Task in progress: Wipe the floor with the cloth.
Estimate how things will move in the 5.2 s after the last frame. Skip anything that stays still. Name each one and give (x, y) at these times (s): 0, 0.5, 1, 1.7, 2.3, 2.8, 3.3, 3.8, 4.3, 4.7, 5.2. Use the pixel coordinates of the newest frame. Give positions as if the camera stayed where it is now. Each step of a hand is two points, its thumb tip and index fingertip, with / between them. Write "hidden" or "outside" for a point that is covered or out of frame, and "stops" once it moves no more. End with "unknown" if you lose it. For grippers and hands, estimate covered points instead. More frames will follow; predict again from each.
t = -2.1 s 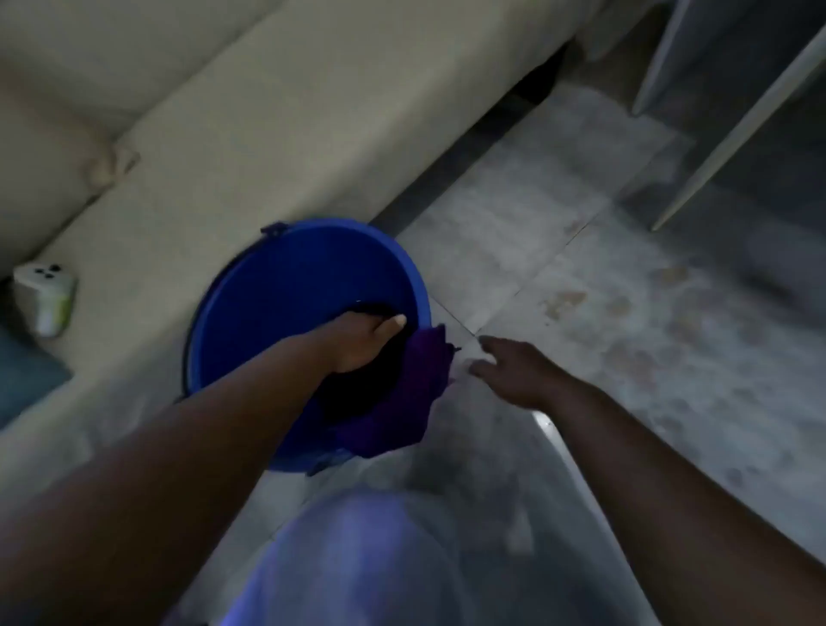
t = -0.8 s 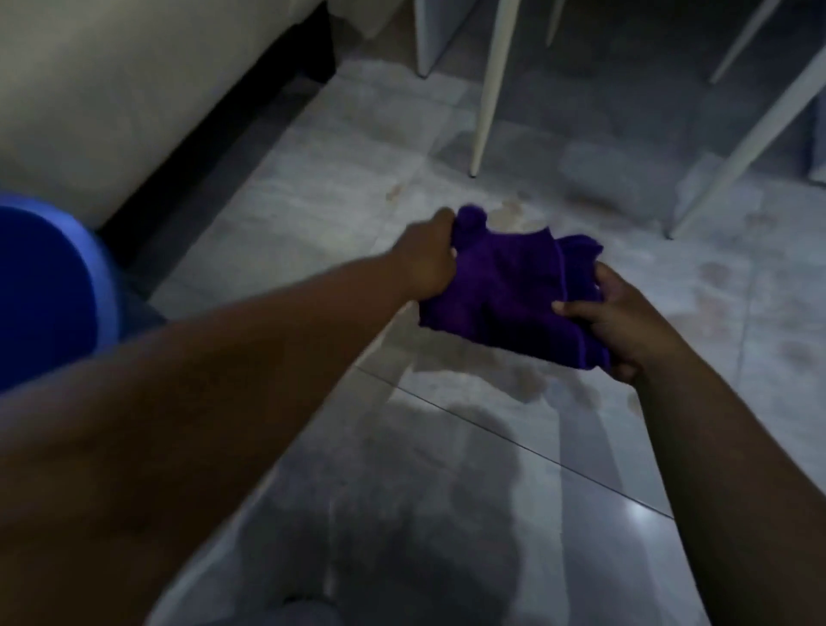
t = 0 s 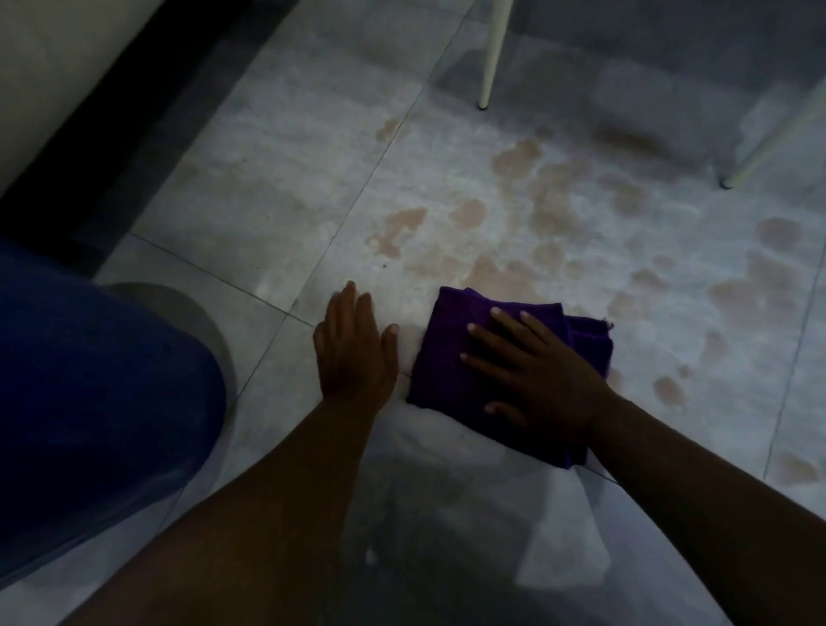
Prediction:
purple cloth: (506, 372) (411, 274) (505, 244) (574, 278) (410, 154) (410, 83) (444, 65) (485, 177) (524, 287) (635, 310) (587, 200)
left hand: (392, 326)/(364, 297) (350, 326)/(316, 298) (355, 329)/(320, 299) (410, 256)/(375, 222) (415, 251)/(374, 223) (416, 252)/(375, 230) (416, 254)/(375, 229) (421, 255)/(375, 224) (423, 251)/(376, 224) (474, 277)/(451, 245) (510, 226)/(469, 188)
right hand: (489, 408)/(470, 355) (381, 306)/(365, 261) (464, 263)/(473, 217) (537, 300)/(531, 252) (382, 181)/(376, 140) (388, 104)/(388, 69) (406, 73)/(450, 45) (462, 211)/(457, 170) (485, 316)/(486, 266) (600, 347)/(587, 289) (550, 233)/(543, 184)

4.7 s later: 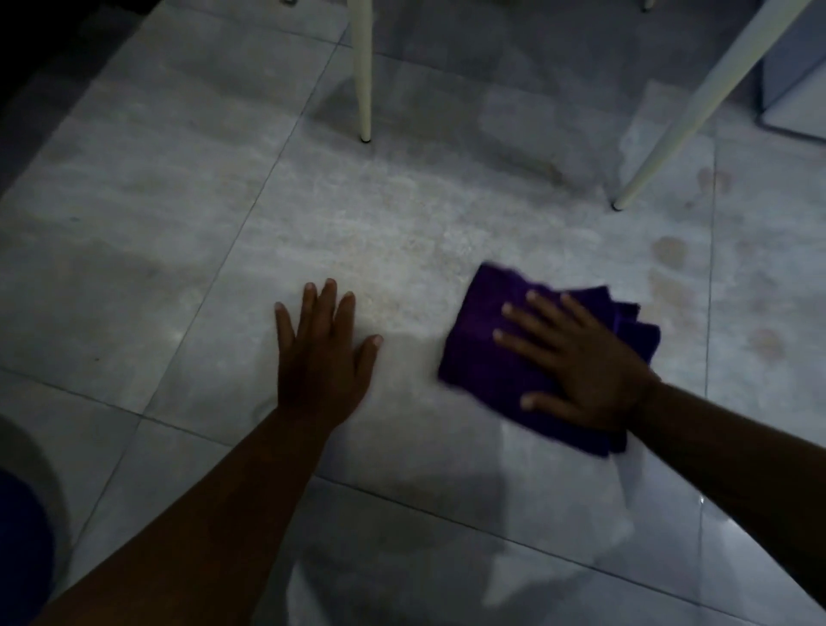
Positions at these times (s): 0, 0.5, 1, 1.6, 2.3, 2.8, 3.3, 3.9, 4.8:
purple cloth: (547, 356) (478, 245) (568, 147) (571, 526) (700, 567) (750, 323) (698, 261) (687, 175) (723, 610)
left hand: (373, 337)/(345, 300) (406, 273)/(357, 233) (408, 279)/(363, 238) (409, 285)/(377, 245) (509, 411)/(488, 356) (565, 304)/(543, 269) (580, 311)/(538, 253) stops
right hand: (519, 398)/(498, 333) (451, 276)/(437, 221) (523, 142)/(556, 110) (566, 590)/(526, 501) outside/(640, 535) (703, 337)/(715, 279) (655, 283)/(661, 223) (640, 182)/(653, 139) outside/(657, 576)

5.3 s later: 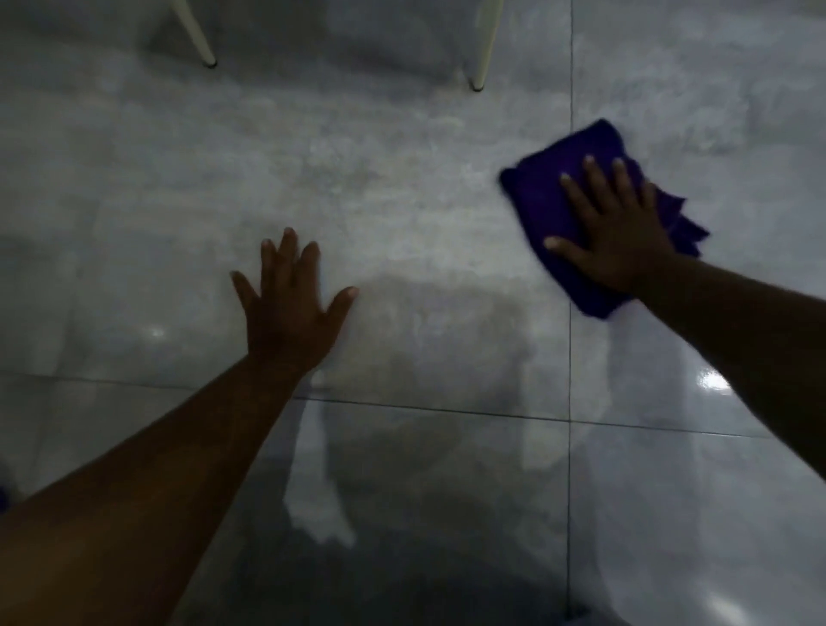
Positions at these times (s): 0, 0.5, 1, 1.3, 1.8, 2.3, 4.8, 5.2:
purple cloth: (594, 216) (587, 322) (326, 335) (468, 315) (270, 303) (557, 376) (641, 364) (420, 314)
left hand: (350, 290)/(310, 249) (229, 307)/(174, 272) (211, 301)/(175, 269) (223, 302)/(175, 268) (152, 279)/(149, 262) (304, 319)/(298, 298) (324, 343)/(299, 306) (364, 284)/(334, 268)
right hand: (548, 238)/(565, 179) (561, 366)/(535, 298) (308, 396)/(280, 327) (461, 369)/(419, 312) (250, 368)/(223, 298) (546, 438)/(510, 356) (610, 430)/(598, 355) (408, 381)/(375, 318)

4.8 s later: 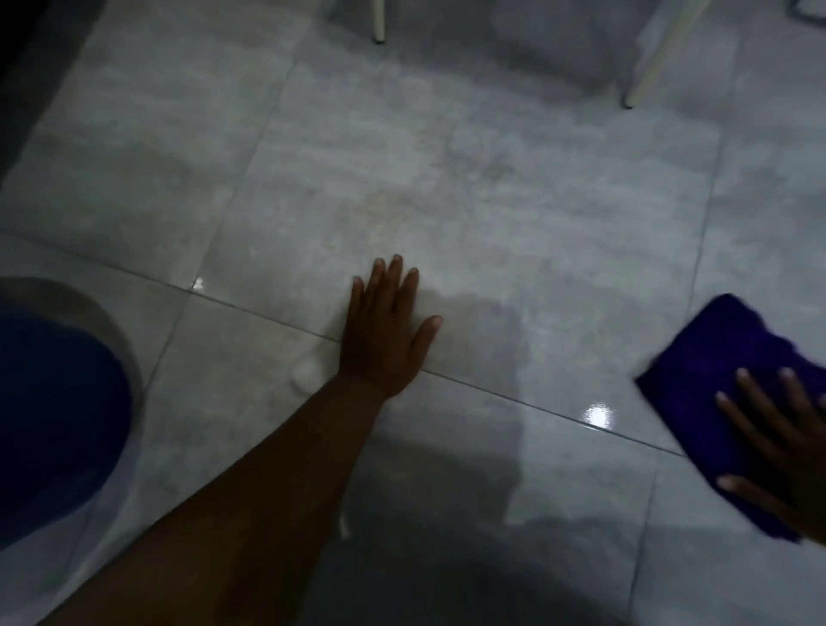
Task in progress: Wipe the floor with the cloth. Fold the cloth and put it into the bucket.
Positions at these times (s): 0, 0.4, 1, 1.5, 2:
purple cloth: (742, 410) (534, 308) (520, 300) hidden outside
left hand: (434, 316)/(412, 277) (488, 268)/(457, 248) (502, 250)/(493, 251) unknown
right hand: (692, 470)/(690, 392) (507, 370)/(484, 303) (535, 308)/(565, 249) outside outside

